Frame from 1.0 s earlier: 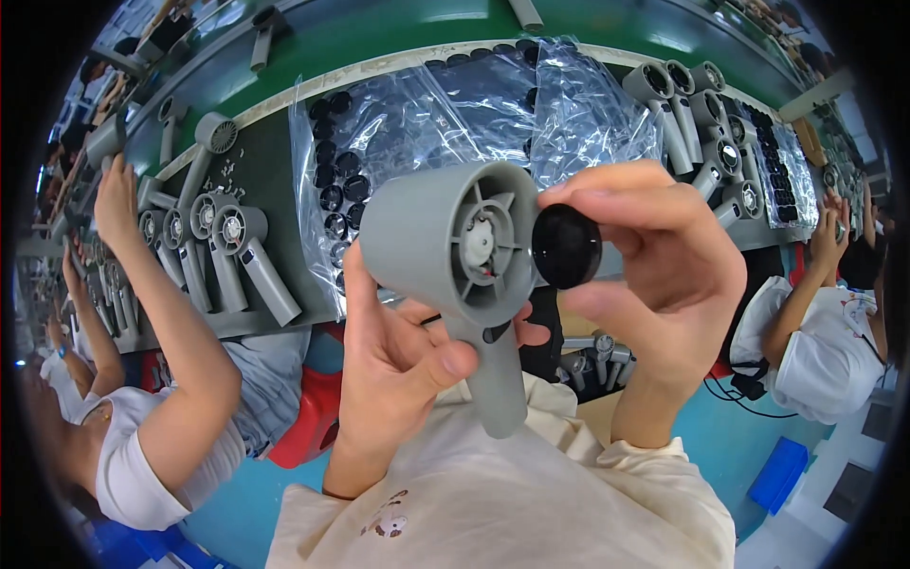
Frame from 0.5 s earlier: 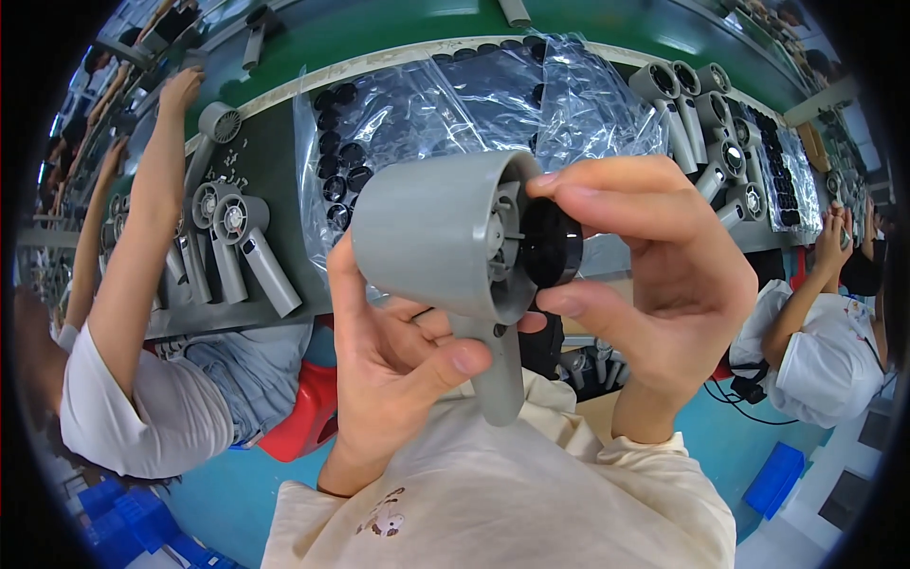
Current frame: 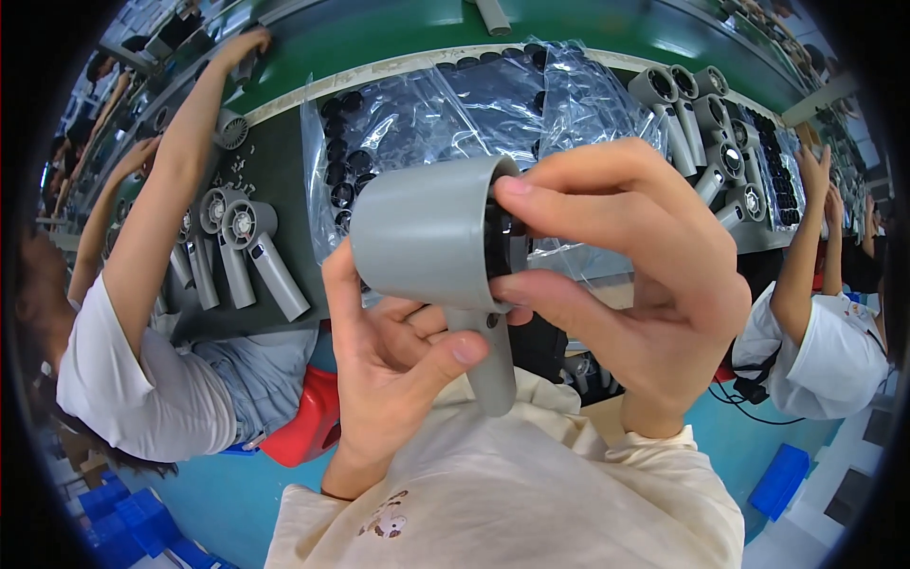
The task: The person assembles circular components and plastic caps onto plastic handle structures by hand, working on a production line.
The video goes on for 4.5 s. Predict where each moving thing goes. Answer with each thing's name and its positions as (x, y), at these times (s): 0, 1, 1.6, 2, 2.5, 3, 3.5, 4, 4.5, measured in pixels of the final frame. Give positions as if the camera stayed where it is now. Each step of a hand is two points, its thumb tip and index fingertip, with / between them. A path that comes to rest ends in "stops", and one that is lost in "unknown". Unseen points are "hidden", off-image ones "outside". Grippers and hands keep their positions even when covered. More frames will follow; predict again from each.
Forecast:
gray handheld fan body: (431, 239) (524, 229) (552, 227) (532, 218) (526, 206) (506, 220) (515, 364) (546, 332) (620, 335)
round black plastic cap: (505, 239) (519, 278) (549, 297) (533, 273) (513, 262) (496, 252) (510, 403) (552, 375) (623, 379)
left hand: (476, 340)/(367, 209) (513, 324)/(425, 161) (535, 308)/(518, 181) (530, 321)/(498, 164) (486, 292)/(487, 186) (488, 251)/(470, 152) (507, 414)/(494, 325) (556, 389)/(520, 283) (573, 481)/(557, 365)
right hand: (525, 288)/(528, 193) (509, 309)/(552, 169) (531, 298)/(595, 179) (520, 281)/(572, 163) (504, 284)/(545, 154) (492, 287)/(564, 161) (490, 437)/(528, 315) (537, 384)/(589, 260) (593, 389)/(655, 282)

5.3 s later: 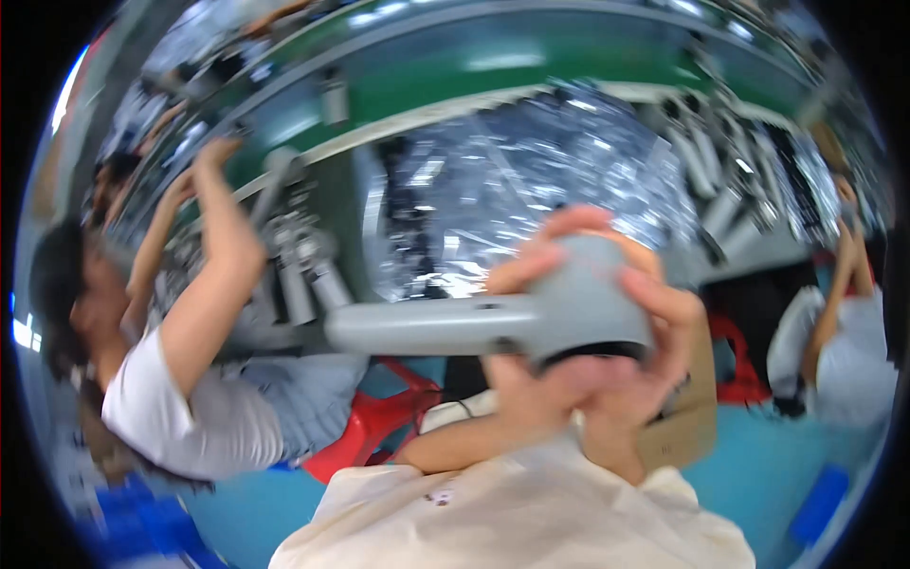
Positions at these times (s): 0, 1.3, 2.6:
gray handheld fan body: (580, 304) (559, 303) (516, 320)
left hand: (595, 394)/(533, 241) (598, 365)/(532, 257) (517, 404)/(470, 271)
right hand: (604, 389)/(632, 275) (609, 342)/(615, 251) (501, 377)/(537, 267)

